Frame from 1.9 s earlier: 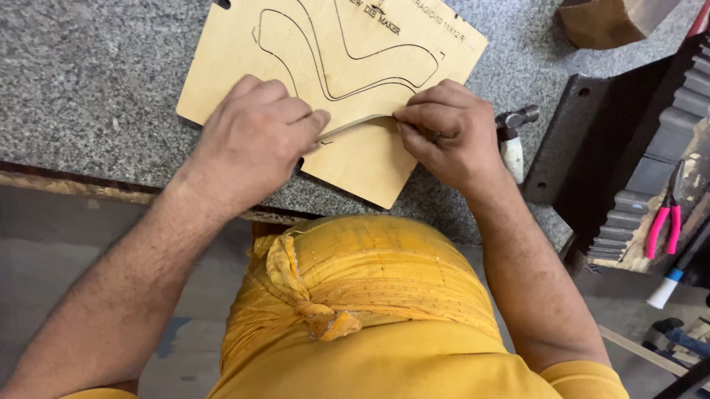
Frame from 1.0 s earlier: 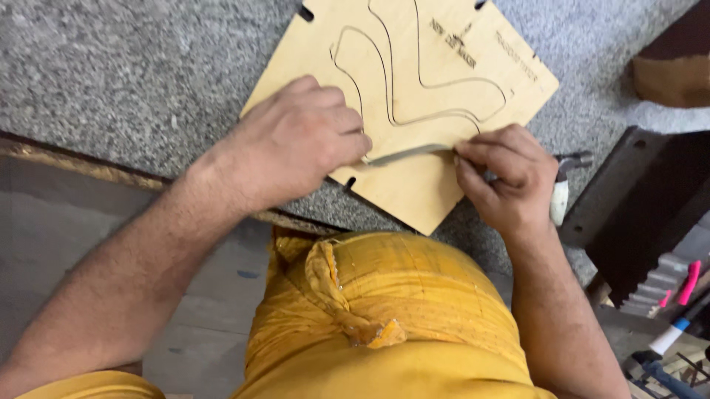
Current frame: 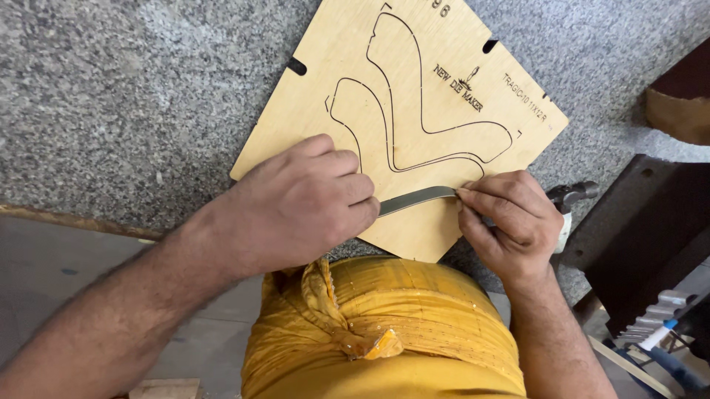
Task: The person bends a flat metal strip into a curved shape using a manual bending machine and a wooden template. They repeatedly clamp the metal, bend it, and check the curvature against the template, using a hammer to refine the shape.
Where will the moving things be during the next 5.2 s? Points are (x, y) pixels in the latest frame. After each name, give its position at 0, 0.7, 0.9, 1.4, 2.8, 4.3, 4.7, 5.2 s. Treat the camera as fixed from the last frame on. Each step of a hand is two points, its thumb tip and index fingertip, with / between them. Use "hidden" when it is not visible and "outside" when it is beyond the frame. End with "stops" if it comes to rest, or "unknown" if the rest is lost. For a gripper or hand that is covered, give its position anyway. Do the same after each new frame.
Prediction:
curved flat metal strip: (384, 208) (395, 212) (440, 257) (682, 332) (670, 273) (680, 260) outside (388, 281)
bending machine's steel lever handle: hidden hidden hidden outside (507, 397) (528, 389) outside outside
left hand: (354, 214)/(355, 213) (351, 222)/(371, 222) (381, 251)/(431, 256) (658, 316)/(666, 331) (670, 253)/(677, 267) (671, 253)/(684, 258) outside (357, 278)/(380, 279)
right hand: (464, 202)/(464, 192) (472, 206)/(473, 193) (552, 273)/(591, 257) (595, 391)/outside (498, 396)/(496, 398) (511, 396)/(508, 394) outside (530, 398)/outside

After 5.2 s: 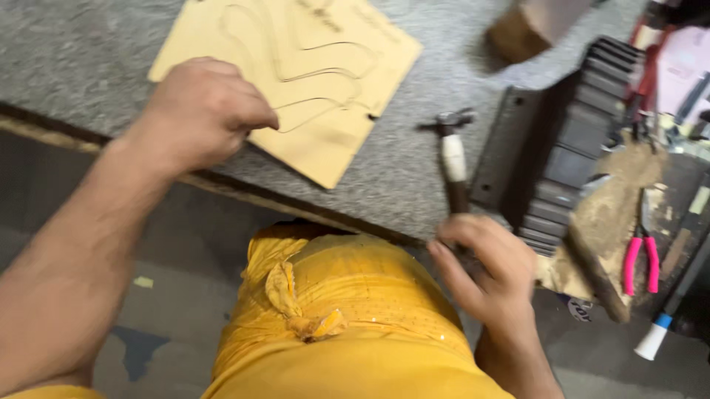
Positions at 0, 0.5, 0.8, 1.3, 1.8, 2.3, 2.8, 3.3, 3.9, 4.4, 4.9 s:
curved flat metal strip: (282, 130) (287, 105) (289, 113) (292, 113) (290, 109) (248, 120) (244, 119) (262, 115) (266, 113) (267, 154) (268, 127)
bending machine's steel lever handle: (642, 362) (600, 340) (565, 322) stops
left hand: (251, 120)/(271, 123) (271, 111)/(281, 109) (272, 113)/(276, 118) (275, 117)/(278, 118) (275, 118)/(275, 125) (215, 112)/(209, 71) (207, 95)/(218, 92) (235, 115)/(241, 101) (239, 144)/(239, 146) (237, 171)/(239, 171) (249, 138)/(254, 133)
right hand: (439, 244)/(450, 235) (337, 119)/(327, 102) (339, 115)/(327, 107) (357, 117)/(333, 109) (324, 117)/(314, 97) (322, 113)/(317, 104) (323, 113)/(315, 101) (318, 114)/(311, 102) (304, 156)/(274, 136) (305, 180)/(270, 161) (330, 135)/(321, 104)

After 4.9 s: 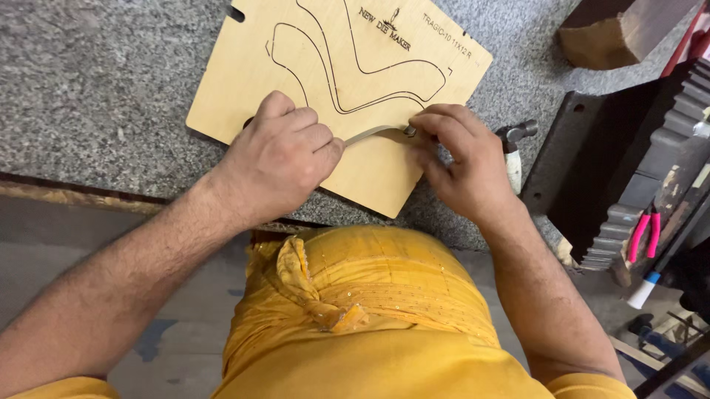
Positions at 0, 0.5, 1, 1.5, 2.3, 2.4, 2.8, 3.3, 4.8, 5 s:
curved flat metal strip: (348, 142) (351, 142) (353, 142) (357, 136) (314, 148) (315, 147) (333, 158) (609, 174) (689, 226) (686, 235)
bending machine's steel lever handle: (677, 366) (677, 366) (677, 366) (677, 366) hidden hidden hidden hidden (532, 378) (534, 390)
left hand: (329, 156)/(332, 148) (332, 154)/(333, 148) (334, 154)/(334, 149) (333, 148)/(338, 142) (256, 109)/(273, 104) (258, 111)/(272, 101) (282, 200)/(273, 178) (629, 219)/(641, 191) (680, 220)/(682, 221) (682, 230)/(685, 229)
right hand: (416, 151)/(416, 118) (427, 138)/(415, 129) (428, 136)/(415, 131) (404, 135)/(402, 124) (396, 133)/(394, 127) (395, 132)/(393, 125) (412, 138)/(411, 127) (526, 245)/(532, 224) (523, 383)/(520, 390) (524, 383)/(521, 387)

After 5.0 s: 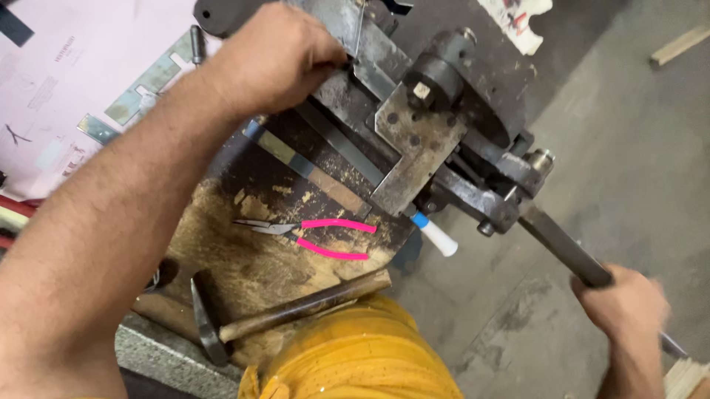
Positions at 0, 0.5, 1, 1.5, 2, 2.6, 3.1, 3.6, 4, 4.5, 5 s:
curved flat metal strip: (353, 60) (351, 69) (334, 102) (43, 391) outside outside (78, 397) (79, 396) outside outside outside
bending machine's steel lever handle: (588, 269) (581, 263) (552, 251) (496, 265) (496, 265) (496, 265) (496, 265) (496, 265) hidden hidden hidden
left hand: (335, 73)/(342, 61) (323, 79)/(338, 71) (305, 123)/(309, 107) outside outside outside outside outside/(87, 398) outside outside outside
right hand: (570, 270)/(585, 269) (572, 269)/(581, 264) (539, 252)/(570, 223) outside/(150, 391) (86, 395)/(62, 397) (95, 376)/(61, 383) (91, 377)/(62, 387) (91, 377)/(63, 386) (87, 380)/(71, 387) stops

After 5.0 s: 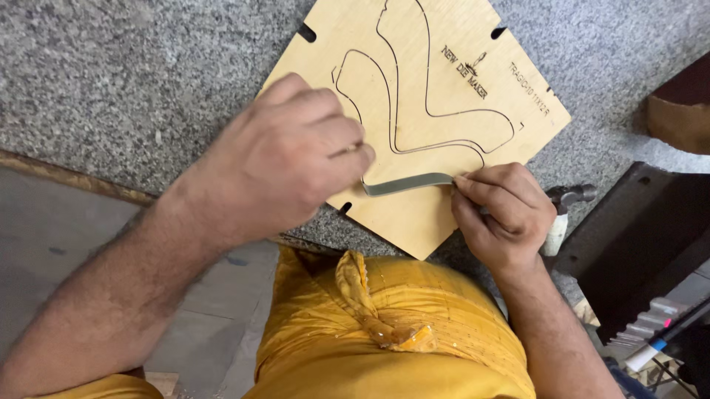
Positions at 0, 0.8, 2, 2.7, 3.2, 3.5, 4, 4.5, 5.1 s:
curved flat metal strip: (372, 190) (609, 336) (704, 307) (707, 287) (696, 287) (684, 293) outside (612, 356) (401, 255)
left hand: (355, 160)/(361, 153) (551, 339)/(555, 332) (701, 298)/(706, 301) (697, 287)/(702, 287) (683, 280)/(694, 286) (684, 277)/(689, 287) outside (571, 360)/(602, 359) (365, 217)/(369, 191)
right hand: (456, 185)/(462, 180) (695, 337)/outside outside outside outside outside outside outside (486, 257)/(497, 245)

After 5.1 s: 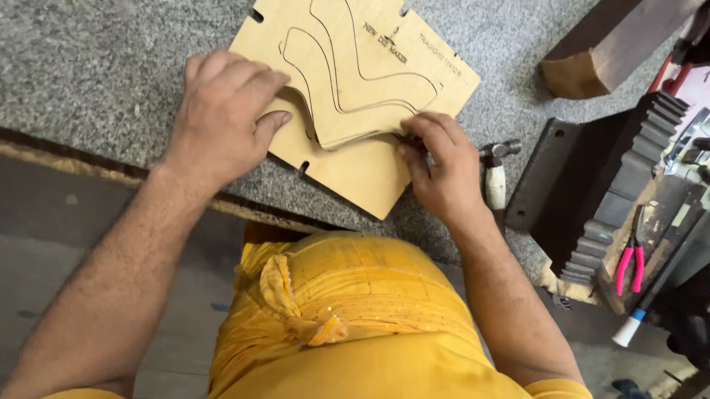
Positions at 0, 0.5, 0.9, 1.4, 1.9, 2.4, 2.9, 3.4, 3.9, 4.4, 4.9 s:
curved flat metal strip: (325, 147) (322, 148) (325, 147) (323, 146) (323, 143) (328, 156) (451, 121) outside (705, 237) (674, 221) (673, 221)
bending machine's steel lever handle: outside outside outside outside outside outside outside outside (559, 395) outside outside
left hand: (287, 113)/(283, 81) (278, 89)/(283, 82) (277, 88)/(285, 84) (275, 93)/(282, 86) (280, 105)/(280, 75) (298, 172)/(295, 161) (443, 172)/(438, 127) (690, 295)/(700, 282) (694, 232)/(701, 236) (663, 217)/(667, 218) (665, 220)/(667, 220)
right hand: (405, 145)/(407, 124) (406, 146)/(401, 135) (408, 142)/(397, 125) (397, 138)/(391, 129) (397, 136)/(393, 129) (394, 141)/(393, 135) (445, 192)/(450, 177) (635, 348)/(649, 340) (547, 398)/outside outside outside

